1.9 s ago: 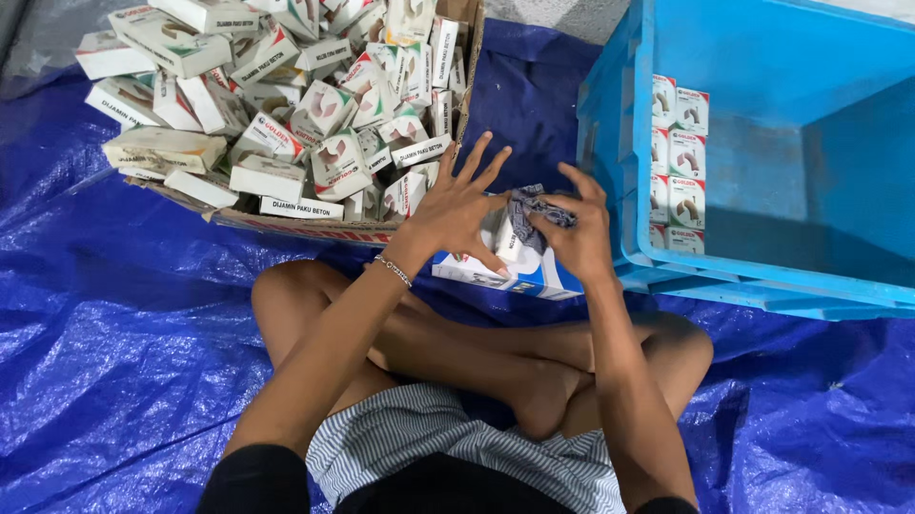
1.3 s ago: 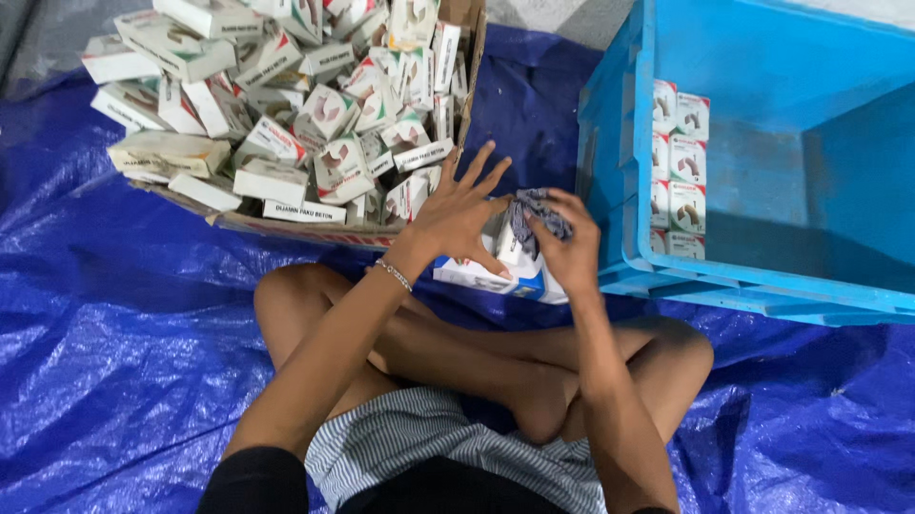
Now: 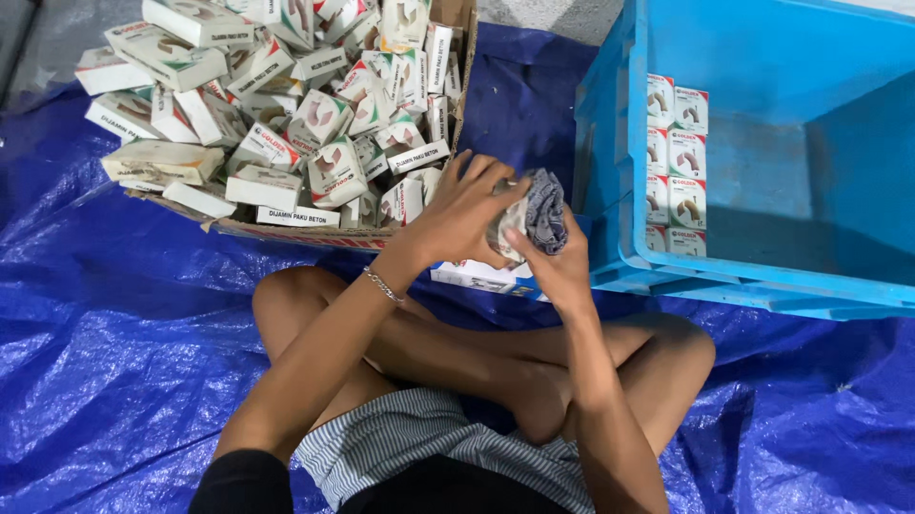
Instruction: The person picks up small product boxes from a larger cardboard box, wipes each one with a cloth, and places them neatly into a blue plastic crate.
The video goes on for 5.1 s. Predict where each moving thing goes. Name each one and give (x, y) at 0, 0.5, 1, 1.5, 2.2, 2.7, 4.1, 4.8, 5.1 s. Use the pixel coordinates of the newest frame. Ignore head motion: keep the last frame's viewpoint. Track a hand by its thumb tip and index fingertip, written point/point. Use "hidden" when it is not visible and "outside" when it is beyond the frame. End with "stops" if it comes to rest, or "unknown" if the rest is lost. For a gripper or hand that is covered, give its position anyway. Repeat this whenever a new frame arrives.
grey patterned cloth: (545, 211) (527, 205) (538, 205) (540, 224) (548, 246) (544, 229) stops
small white Golden product box: (510, 228) (502, 230) (512, 236) (498, 232) (515, 225) (591, 193) (742, 94) (722, 96) (710, 96)
left hand: (504, 263)/(525, 190) (501, 265)/(508, 185) (502, 269)/(508, 191) (490, 273)/(495, 192) (497, 272)/(519, 185) (547, 228)/(595, 123) (699, 157)/(703, 70) (687, 143)/(694, 81) (677, 135)/(677, 90)
right hand: (508, 233)/(538, 189) (511, 222)/(525, 194) (529, 222)/(532, 205) (534, 222)/(546, 218) (509, 281)/(535, 181) (605, 196)/(628, 126) (747, 135)/(793, 44) (724, 133)/(739, 70) (699, 125)/(722, 70)

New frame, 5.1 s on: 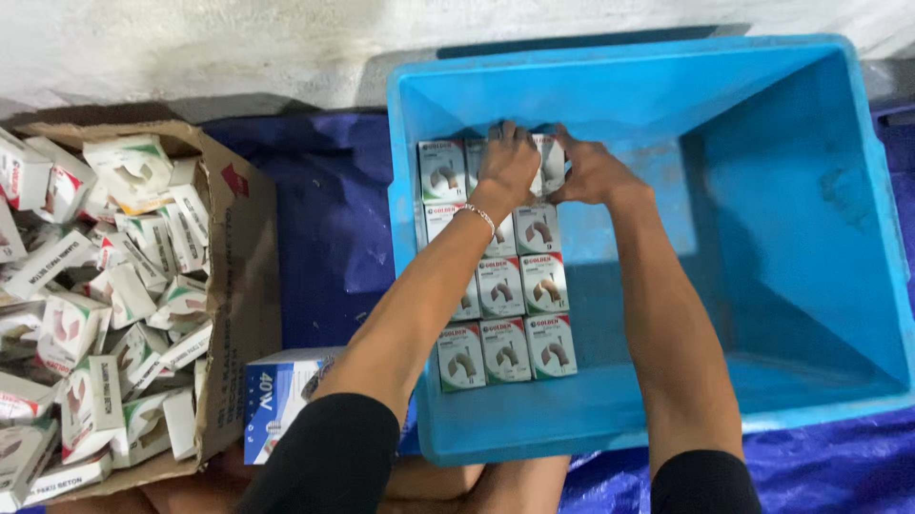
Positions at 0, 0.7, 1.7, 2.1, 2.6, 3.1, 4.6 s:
small white Golden product box: (174, 426) (174, 426) (174, 426) (174, 426) (174, 426) (189, 411) (297, 407)
left hand: (531, 196)/(519, 147) (530, 181)/(524, 170) (493, 241)/(485, 227) (391, 317)/(370, 328) (257, 377)/(234, 377) (190, 394)/(192, 383) (302, 445)/(287, 359)
right hand: (537, 201)/(556, 125) (547, 191)/(556, 136) (494, 252)/(504, 234) (400, 333)/(425, 330) (225, 408)/(256, 398) (191, 405)/(215, 382) (313, 415)/(341, 351)

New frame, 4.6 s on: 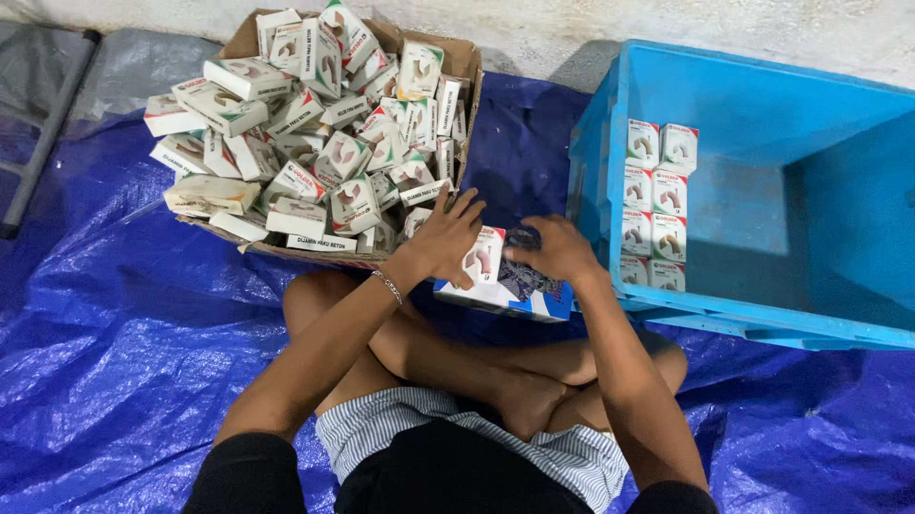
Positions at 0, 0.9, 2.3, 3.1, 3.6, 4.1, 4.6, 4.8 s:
grey patterned cloth: (526, 271) (498, 247) (507, 281) (514, 276) (503, 274) (488, 264) (504, 244) (497, 273)
small white Golden product box: (482, 256) (486, 268) (497, 263) (497, 265) (496, 266) (491, 272) (494, 270) (496, 261)
left hand: (471, 289)/(476, 224) (476, 291)/(472, 240) (476, 300)/(486, 237) stops
right hand: (505, 254)/(524, 223) (495, 260)/(496, 234) (496, 289)/(495, 276) (505, 290)/(503, 280) (491, 285)/(489, 278) (481, 274)/(479, 263) (494, 249)/(496, 241) (483, 279)/(484, 270)

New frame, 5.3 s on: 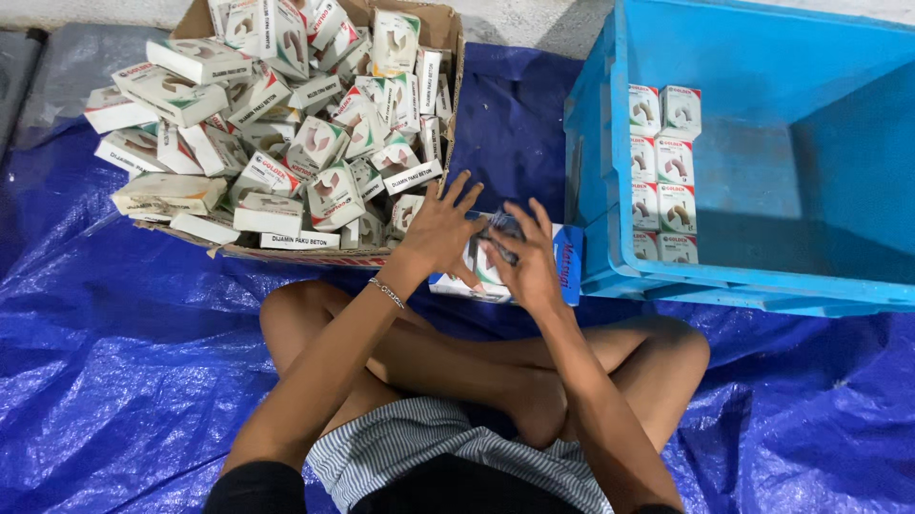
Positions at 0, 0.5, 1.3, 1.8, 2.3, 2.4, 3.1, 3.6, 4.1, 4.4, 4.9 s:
grey patterned cloth: (500, 236) (515, 234) (505, 259) (502, 261) (503, 237) (499, 249) (510, 272) (488, 255) (497, 243) (530, 265) (526, 273)
right hand: (483, 246)/(487, 231) (502, 239)/(506, 227) (484, 276)/(486, 266) (482, 267)/(484, 255) (491, 243)/(494, 233) (483, 255)/(486, 247) (486, 274)/(494, 270) (474, 263)/(484, 257) (485, 247)/(490, 241) (510, 268)/(517, 260) (501, 282)/(507, 273)

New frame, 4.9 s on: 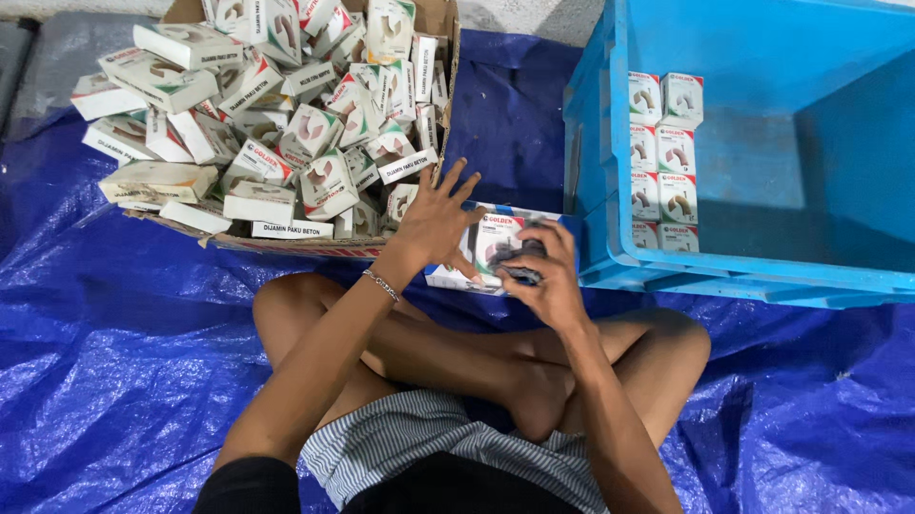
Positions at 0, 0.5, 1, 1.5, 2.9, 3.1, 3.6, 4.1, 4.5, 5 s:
grey patterned cloth: (523, 263) (495, 252) (496, 238) (513, 224) (515, 232) (518, 233) (530, 235) (513, 235) (518, 265) (516, 239)
left hand: (478, 283)/(483, 213) (478, 285)/(481, 215) (480, 283)/(482, 211) (481, 283)/(483, 213) (470, 281)/(478, 213) (477, 277)/(485, 213) (491, 284)/(501, 205) stops
right hand: (498, 273)/(504, 263) (478, 266)/(479, 256) (480, 246)/(482, 238) (496, 231)/(501, 220) (498, 229)/(508, 222) (500, 225)/(512, 221) (517, 226)/(532, 210) (503, 244)/(503, 225) (500, 275)/(496, 259) (503, 246)/(505, 234)

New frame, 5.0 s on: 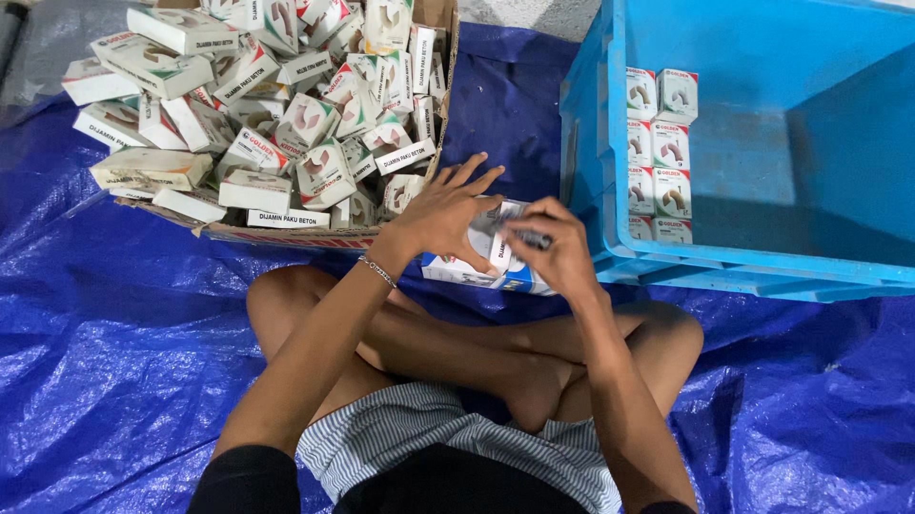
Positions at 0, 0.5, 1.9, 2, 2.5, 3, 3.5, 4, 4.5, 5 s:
grey patterned cloth: (515, 230) (527, 218) (523, 249) (528, 232) (513, 258) (504, 253) (503, 241) (508, 217) (519, 218) (530, 220)
right hand: (501, 237)/(503, 226) (504, 215)/(518, 197) (507, 253)/(512, 243) (518, 232)/(521, 223) (498, 268)/(503, 256) (484, 260)/(493, 254) (485, 244)/(494, 237) (490, 223)/(497, 220) (499, 224)/(509, 219) (507, 223)/(517, 221)

